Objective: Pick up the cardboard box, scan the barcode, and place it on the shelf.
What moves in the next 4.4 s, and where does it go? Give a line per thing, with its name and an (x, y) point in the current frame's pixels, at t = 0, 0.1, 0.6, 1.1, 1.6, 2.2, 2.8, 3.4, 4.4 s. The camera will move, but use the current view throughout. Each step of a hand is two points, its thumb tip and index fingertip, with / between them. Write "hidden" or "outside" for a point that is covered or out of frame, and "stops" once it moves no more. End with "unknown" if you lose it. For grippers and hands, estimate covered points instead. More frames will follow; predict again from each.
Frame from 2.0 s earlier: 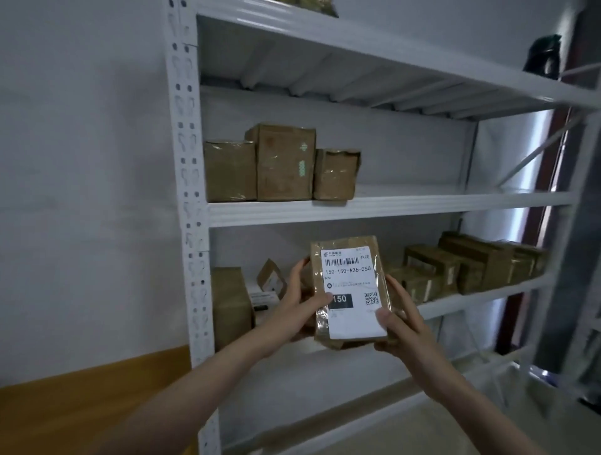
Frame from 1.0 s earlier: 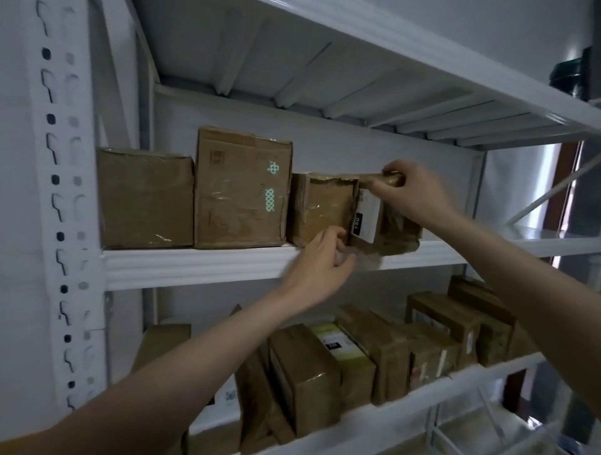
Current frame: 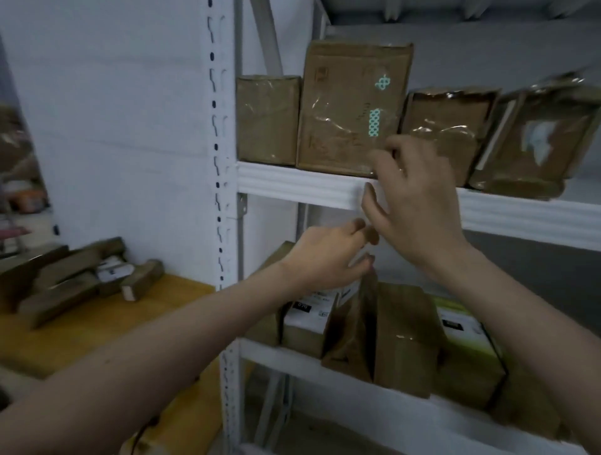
long narrow cardboard box with 220 label: (142, 280) (142, 280) (142, 280) (142, 280) (142, 280) (142, 280) (150, 275) (156, 263) (131, 310)
left hand: (375, 253)/(369, 236) (329, 265)/(325, 244) (72, 325)/(70, 302) outside (54, 300)/(58, 291) (106, 279)/(108, 278) (125, 272)/(130, 272) (135, 245)/(148, 256) (96, 314)/(105, 289)
right hand: (374, 181)/(377, 158) (325, 211)/(322, 189) (132, 306)/(135, 272) (50, 332)/(72, 307) (97, 303)/(112, 289) (128, 283)/(143, 280) (141, 272)/(161, 270) (132, 259)/(157, 265) (167, 390)/(170, 395)

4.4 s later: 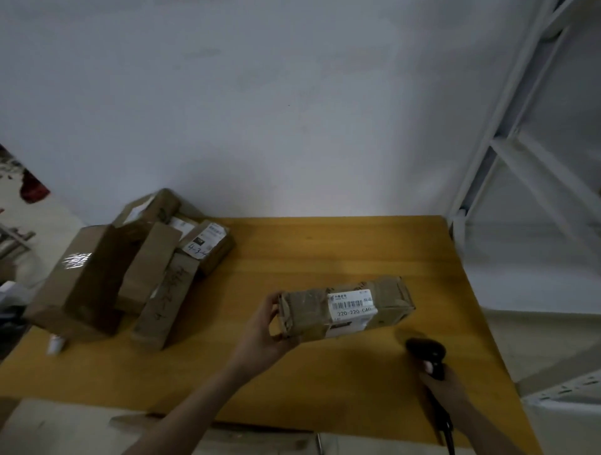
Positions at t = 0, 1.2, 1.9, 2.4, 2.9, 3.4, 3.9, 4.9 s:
long narrow cardboard box with 220 label: (346, 309) (352, 306) (304, 310) (529, 424) hidden hidden hidden hidden
black handheld barcode scanner: (429, 364) (407, 368) (389, 347) (387, 369) stops
left hand: (304, 335)/(289, 293) (306, 329)/(298, 291) (259, 332)/(248, 292) (448, 425)/(437, 322) unknown
right hand: (421, 378)/(426, 382) (384, 393)/(390, 377) (379, 347)/(393, 353) outside unknown

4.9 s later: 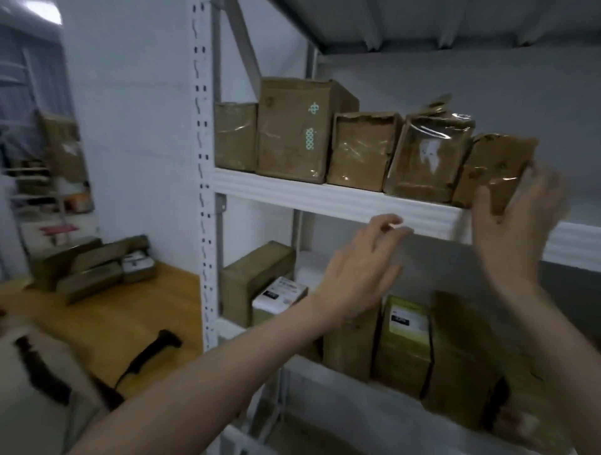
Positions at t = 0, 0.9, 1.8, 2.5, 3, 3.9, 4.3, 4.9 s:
oblong cardboard box with shiny tape: (91, 281) (91, 281) (91, 281) (95, 280) (100, 286) (140, 290) (132, 291) (120, 302)
black handheld barcode scanner: (155, 350) (155, 350) (155, 350) (155, 350) (155, 350) (155, 350) (155, 350) (161, 333)
left hand: (401, 262)/(407, 230) outside (23, 286)/(26, 281) (49, 284)/(58, 277) (58, 278)/(65, 276) (107, 277)/(113, 272) (99, 282)/(106, 278) (92, 284)/(101, 278)
right hand: (478, 188)/(519, 159) (87, 357)/(97, 348) (72, 287)/(80, 285) (62, 278)/(89, 276) (78, 278)/(105, 276) (108, 281)/(137, 295) (155, 334)/(163, 347) (148, 337)/(148, 336)

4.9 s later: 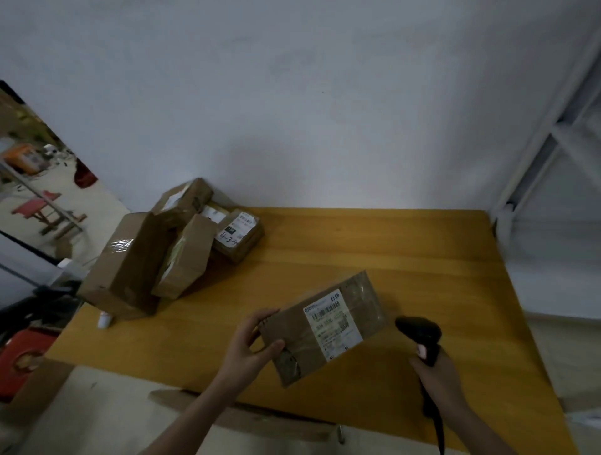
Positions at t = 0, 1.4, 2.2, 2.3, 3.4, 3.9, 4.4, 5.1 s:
oblong cardboard box with shiny tape: (325, 327) (333, 325) (381, 403) (399, 432) hidden hidden hidden hidden
black handheld barcode scanner: (424, 345) (441, 351) hidden hidden hidden hidden hidden hidden
left hand: (287, 337)/(281, 312) (297, 345)/(288, 315) (309, 418)/(308, 366) (322, 446)/(321, 382) unknown
right hand: (412, 361)/(415, 361) (433, 367)/(437, 372) (470, 413)/(452, 344) outside/(482, 389) unknown

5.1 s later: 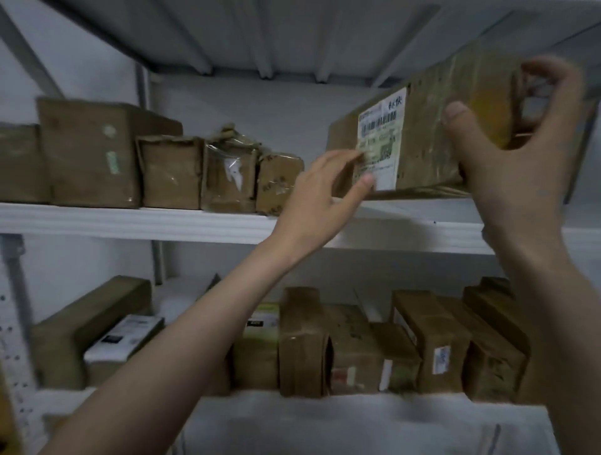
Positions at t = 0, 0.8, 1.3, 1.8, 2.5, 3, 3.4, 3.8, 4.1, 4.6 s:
oblong cardboard box with shiny tape: (423, 131) (323, 179) hidden hidden hidden hidden hidden hidden hidden hidden
left hand: (368, 174)/(361, 153) (302, 204)/(296, 177) outside unknown
right hand: (456, 99)/(525, 65) (325, 181)/(343, 144) (164, 427)/(157, 402) outside outside outside outside outside outside outside

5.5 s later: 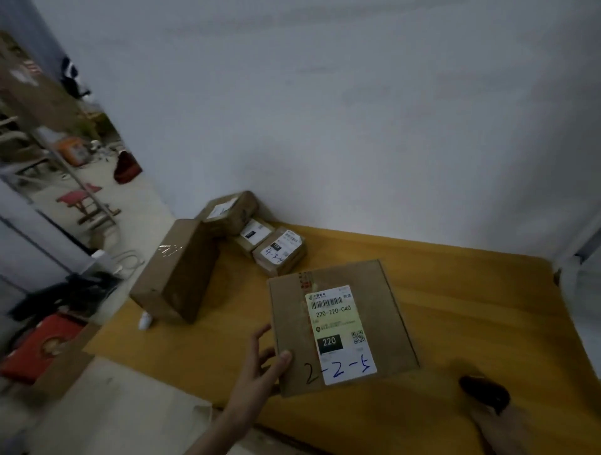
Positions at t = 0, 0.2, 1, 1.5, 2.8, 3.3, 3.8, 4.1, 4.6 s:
flat square cardboard box marked 2-2-5: (322, 322) (323, 332) (225, 355) (239, 424) hidden hidden hidden outside hidden
black handheld barcode scanner: (486, 396) (486, 395) (372, 389) (349, 420) hidden hidden outside hidden hidden

